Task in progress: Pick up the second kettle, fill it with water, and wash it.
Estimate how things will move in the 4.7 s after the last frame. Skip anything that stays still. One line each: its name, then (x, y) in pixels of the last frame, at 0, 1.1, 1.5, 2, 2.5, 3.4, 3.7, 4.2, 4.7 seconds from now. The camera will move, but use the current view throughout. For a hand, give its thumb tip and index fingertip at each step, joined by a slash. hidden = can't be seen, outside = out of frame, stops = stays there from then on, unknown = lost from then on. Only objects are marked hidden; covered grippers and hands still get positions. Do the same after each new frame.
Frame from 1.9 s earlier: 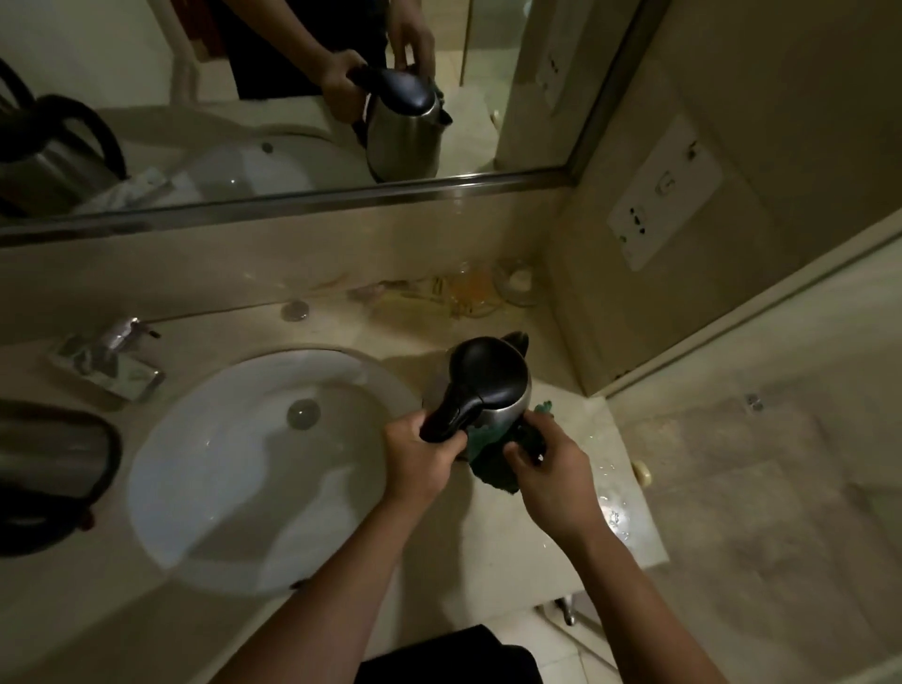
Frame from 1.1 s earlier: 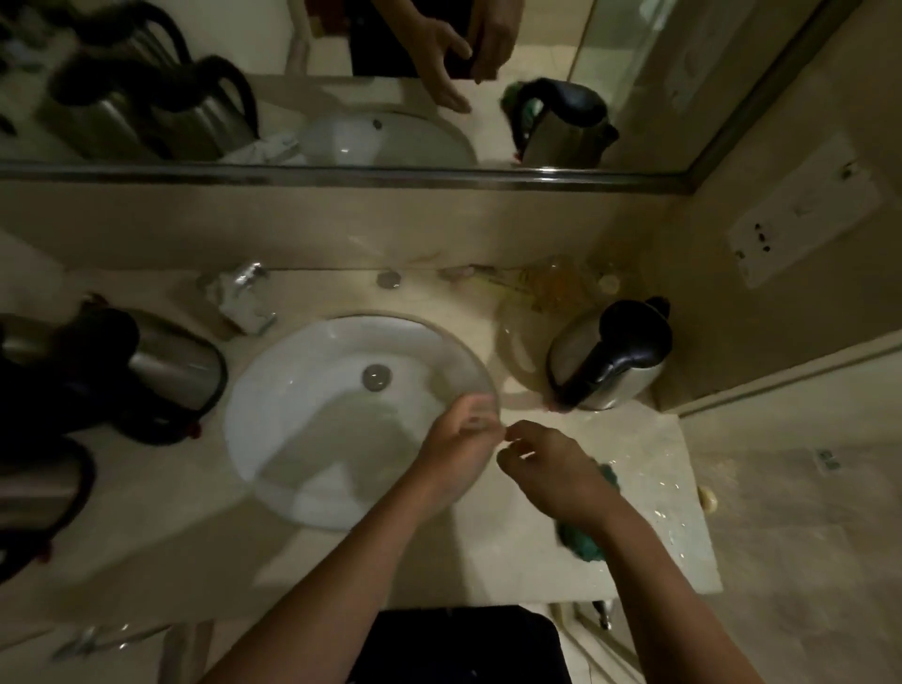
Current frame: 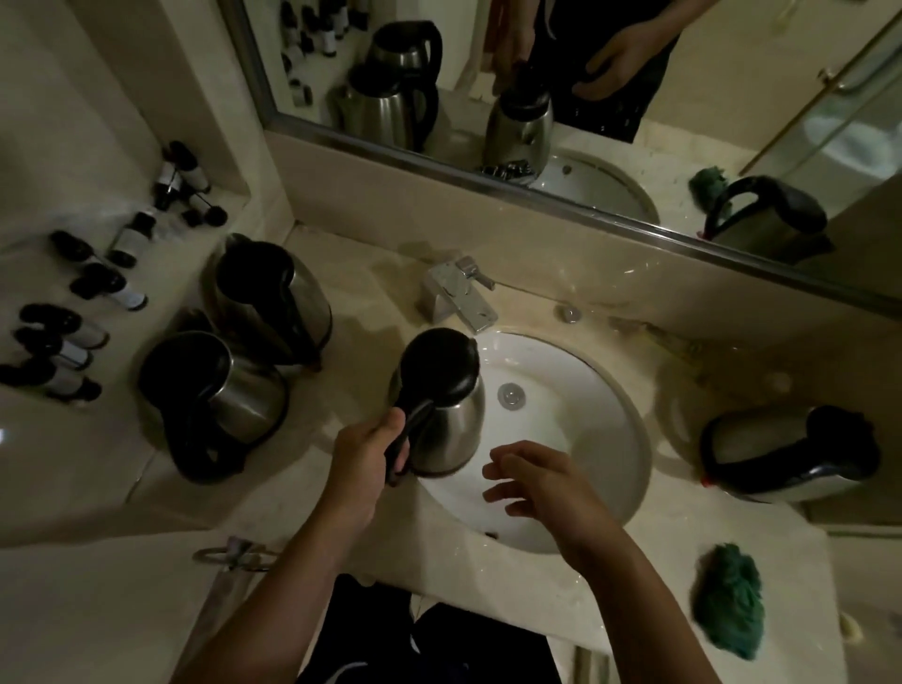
steel kettle with black handle: (438, 401) (464, 388) (466, 386) (463, 377) stops
left hand: (397, 407)/(401, 452) (444, 402)/(420, 403) (444, 398)/(419, 403) (443, 396)/(420, 391) stops
right hand: (505, 461)/(490, 458) (487, 289)/(478, 306) (487, 280)/(485, 290) (449, 399)/(499, 363) stops

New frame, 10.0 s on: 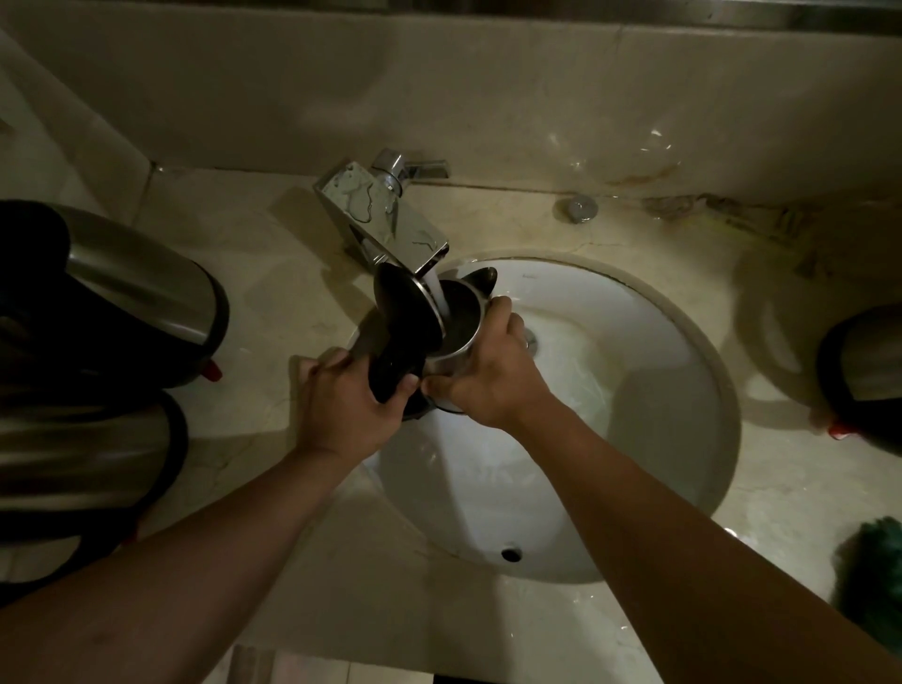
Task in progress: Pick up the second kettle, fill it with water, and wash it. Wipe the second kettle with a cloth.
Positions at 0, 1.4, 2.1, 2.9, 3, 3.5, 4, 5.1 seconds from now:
steel kettle with black handle: (430, 337) (430, 338) (432, 338) (441, 344) (441, 344) (437, 343) (452, 365) (474, 408)
green cloth: (874, 578) (874, 578) (874, 578) (874, 578) (874, 578) (874, 578) (874, 578) outside
left hand: (408, 379)/(376, 385) (409, 378)/(377, 385) (408, 380)/(376, 386) (408, 376)/(378, 382) (408, 376)/(380, 384) (406, 379)/(379, 391) (407, 407)/(383, 408) (446, 444)/(438, 444)
right hand: (422, 387)/(476, 309) (424, 386)/(476, 312) (428, 390)/(479, 312) (379, 220)/(410, 143) (378, 220)/(410, 135) (384, 219)/(407, 157) (472, 424)/(461, 348) (852, 569)/(804, 541)

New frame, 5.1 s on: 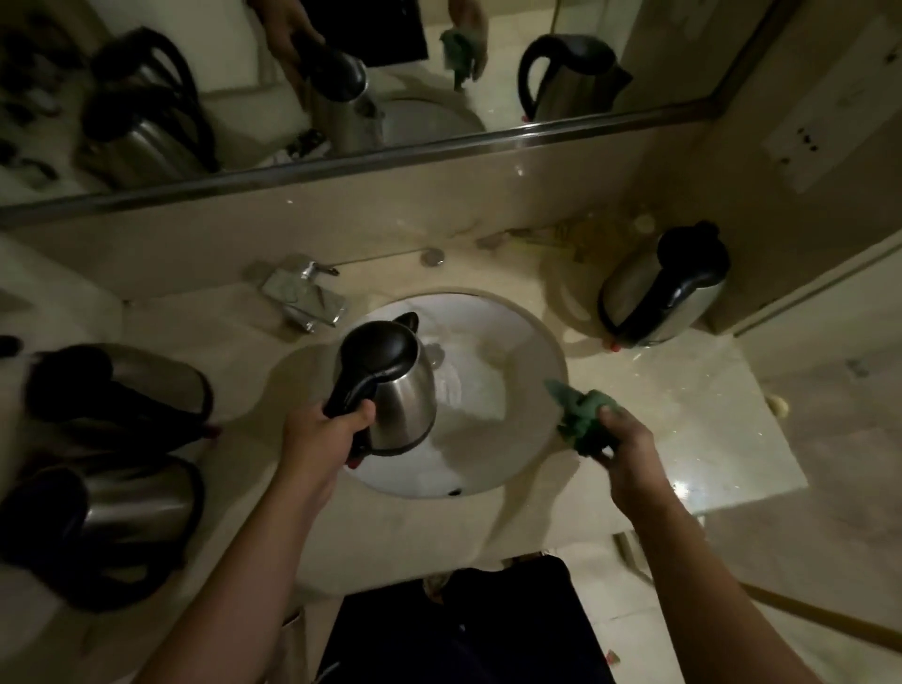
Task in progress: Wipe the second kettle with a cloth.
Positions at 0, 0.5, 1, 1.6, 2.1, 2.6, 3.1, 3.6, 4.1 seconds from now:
steel kettle with black handle: (383, 385) (328, 453) (319, 450) (250, 362) (272, 398) (224, 375) (206, 386) (196, 380) (194, 387)
green cloth: (584, 417) (432, 439) (391, 441) (328, 363) (346, 355) (248, 338) (280, 404) (308, 436) (332, 376)
left hand: (372, 408)/(369, 412) (327, 491)/(321, 489) (334, 476)/(322, 482) (251, 392)/(259, 396) (287, 431)/(283, 417) (249, 433)/(252, 402) (230, 448)/(240, 417) (206, 459)/(220, 434) (184, 474)/(163, 487)
right hand: (596, 407)/(583, 405) (443, 400)/(427, 415) (391, 421)/(399, 415) (334, 292)/(343, 295) (330, 294)/(326, 300) (244, 351)/(253, 269) (280, 396)/(282, 315) (322, 371)/(344, 302) (311, 296)/(290, 300)

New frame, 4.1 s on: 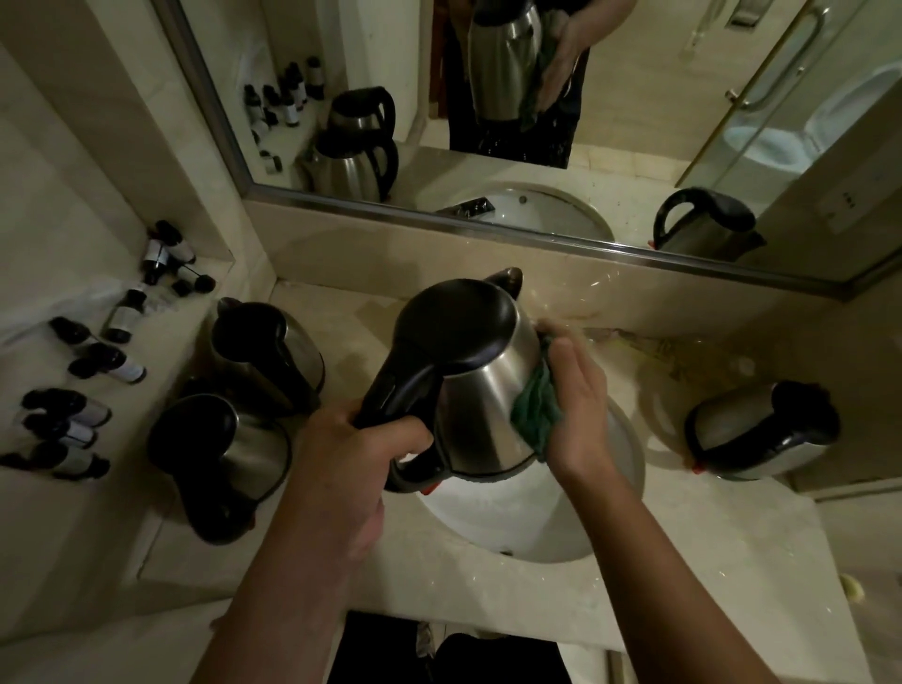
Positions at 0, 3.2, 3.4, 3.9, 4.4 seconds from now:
steel kettle with black handle: (462, 377) (506, 356) (510, 343) (514, 348) (520, 352)
green cloth: (536, 405) hidden (564, 467) (606, 419) (607, 367)
left hand: (430, 441)/(416, 445) (450, 355)/(400, 405) (459, 346)/(420, 389) (483, 376)/(469, 410) (466, 368)/(426, 423)
right hand: (547, 337)/(515, 334) (465, 374)/(430, 381) (507, 403)/(453, 390) (555, 422)/(571, 433) (551, 367)/(544, 354)

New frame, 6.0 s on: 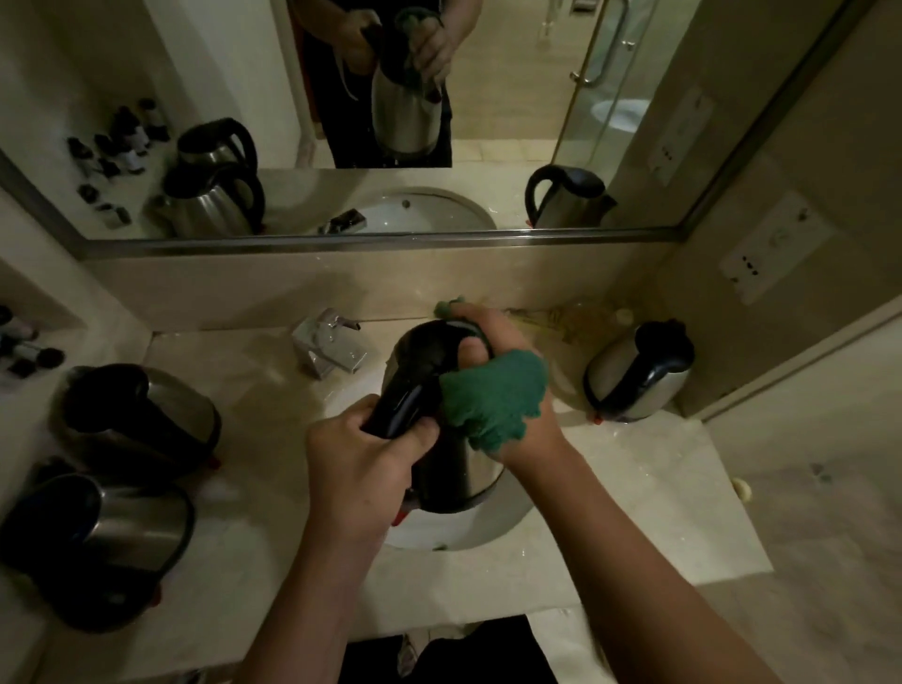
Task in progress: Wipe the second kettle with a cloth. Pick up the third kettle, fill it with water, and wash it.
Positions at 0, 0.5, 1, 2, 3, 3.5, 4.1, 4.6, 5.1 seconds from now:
steel kettle with black handle: (437, 409) (536, 376) (568, 358) (570, 367) stops
steel kettle with black handle: (138, 419) (138, 419) (138, 419) (138, 419) (217, 420) (361, 436) (363, 423) (375, 432) (375, 424)
green cloth: (493, 398) (613, 485) (633, 488) (638, 469) stops
left hand: (428, 425)/(419, 436) (541, 376)/(536, 374) (569, 378)/(566, 377) (490, 416)/(486, 401) (228, 421)/(262, 423) (308, 445)/(318, 484) (341, 446)/(337, 450) (350, 438)/(329, 436) (355, 442)/(328, 424)
right hand: (466, 335)/(451, 313) (622, 440)/(614, 418) (647, 454)/(634, 441) (538, 436)/(541, 427) (379, 420)/(376, 407) (423, 367)/(419, 353) (340, 325)/(345, 342) (406, 375)/(409, 365) (353, 436)/(383, 395)

